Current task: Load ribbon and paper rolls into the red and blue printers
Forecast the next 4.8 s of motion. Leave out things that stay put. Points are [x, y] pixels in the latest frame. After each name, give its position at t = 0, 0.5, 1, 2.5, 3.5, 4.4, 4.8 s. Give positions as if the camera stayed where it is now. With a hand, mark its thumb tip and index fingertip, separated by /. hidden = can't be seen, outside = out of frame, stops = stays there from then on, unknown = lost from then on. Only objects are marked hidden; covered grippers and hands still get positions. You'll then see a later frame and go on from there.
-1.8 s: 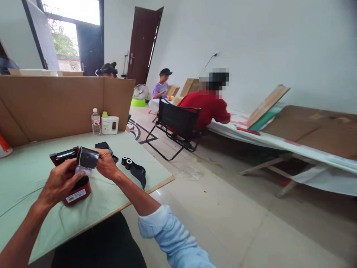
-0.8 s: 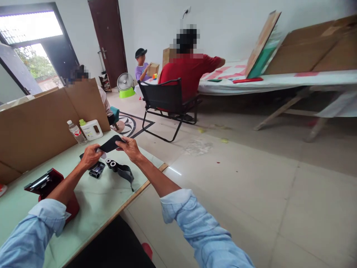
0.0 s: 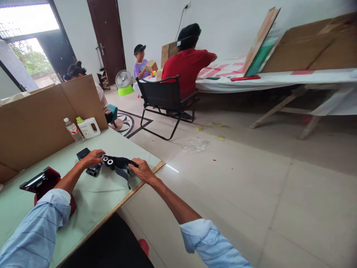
white roll with black ribbon tail: [102, 158] [101, 157] [95, 169] [89, 209] [76, 242] [75, 244] [77, 245]
left hand: [101, 161]/[106, 157] [102, 161]/[103, 158] [96, 174]/[100, 166] [90, 219]/[88, 198] [75, 250]/[71, 226] [73, 250]/[76, 225] [74, 255]/[72, 227]
right hand: [130, 165]/[132, 169] [128, 166]/[127, 167] [106, 161]/[107, 153] [95, 227]/[97, 203] [76, 245]/[71, 246] [72, 246]/[75, 230] [75, 243]/[76, 232]

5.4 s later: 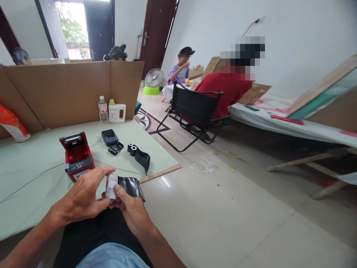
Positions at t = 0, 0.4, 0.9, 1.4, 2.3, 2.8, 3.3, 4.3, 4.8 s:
white roll with black ribbon tail: [112, 186] [114, 187] [112, 185] [114, 194] [112, 198] [114, 200] [115, 210] [117, 201] [116, 193]
left hand: [106, 195]/[117, 174] [106, 195]/[117, 175] [115, 193]/[108, 169] [114, 202]/[112, 177] [108, 204]/[114, 179] [111, 210]/[115, 180] [115, 225]/[127, 188] [117, 214]/[120, 173] [117, 205]/[113, 169]
right hand: [115, 184]/[108, 190] [119, 184]/[109, 189] [106, 255]/[108, 246] [119, 195]/[118, 186] [119, 195]/[123, 204] [121, 196]/[125, 204] [120, 201]/[127, 210] [128, 193]/[130, 206] [131, 206]/[127, 205]

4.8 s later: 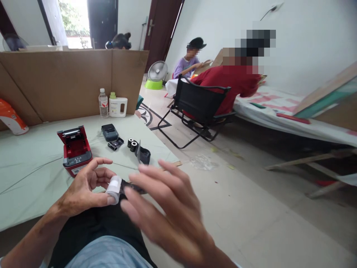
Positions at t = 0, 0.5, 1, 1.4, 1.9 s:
white roll with black ribbon tail: [114, 190] [112, 180] [113, 187] [114, 186] [117, 184]
left hand: [115, 202]/[112, 165] [106, 190]/[107, 159] [108, 191]/[116, 174] [105, 189]/[117, 175] [110, 188]/[126, 179]
right hand: [130, 205]/[126, 204] [125, 197]/[101, 185] [129, 188]/[122, 175] [118, 216]/[89, 202] [108, 185]/[108, 180]

